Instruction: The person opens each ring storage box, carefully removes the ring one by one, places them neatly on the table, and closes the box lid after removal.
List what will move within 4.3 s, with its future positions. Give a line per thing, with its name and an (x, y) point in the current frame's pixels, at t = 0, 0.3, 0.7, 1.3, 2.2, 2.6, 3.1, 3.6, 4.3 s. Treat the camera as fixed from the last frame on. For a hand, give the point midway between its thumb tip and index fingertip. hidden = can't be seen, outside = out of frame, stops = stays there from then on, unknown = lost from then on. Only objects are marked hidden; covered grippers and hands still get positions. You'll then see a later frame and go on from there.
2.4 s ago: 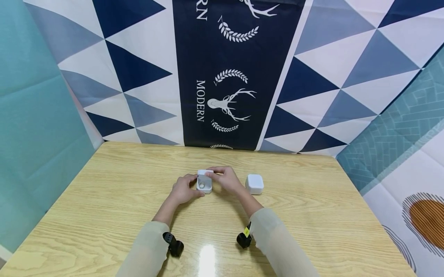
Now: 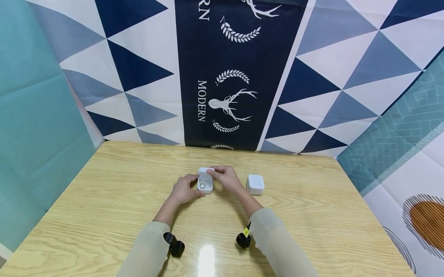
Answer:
right hand: (214, 169) (214, 169) (214, 169) (220, 169) (222, 175) (220, 177) (215, 180) (212, 182) (211, 183)

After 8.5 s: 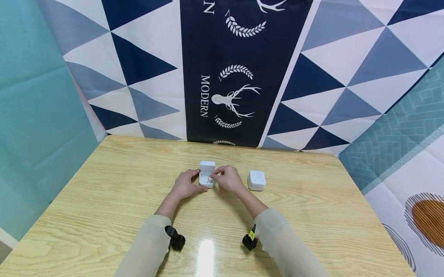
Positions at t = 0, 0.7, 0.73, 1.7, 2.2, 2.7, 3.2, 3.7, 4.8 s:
small metal ring: (210, 178) (210, 179) (210, 180) (210, 183) (209, 184) (208, 185) (207, 189) (206, 191) (203, 195)
right hand: (219, 176) (218, 178) (218, 178) (218, 182) (216, 183) (216, 183) (214, 186) (213, 189) (211, 192)

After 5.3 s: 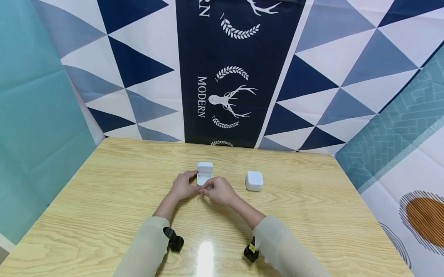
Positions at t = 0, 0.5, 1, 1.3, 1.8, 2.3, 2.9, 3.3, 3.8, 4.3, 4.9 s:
small metal ring: (199, 195) (198, 198) (197, 199) (196, 200) stops
right hand: (207, 191) (207, 193) (205, 196) (205, 198) (203, 199) (203, 200) (202, 201) (202, 201) (202, 200) (202, 199) (207, 192)

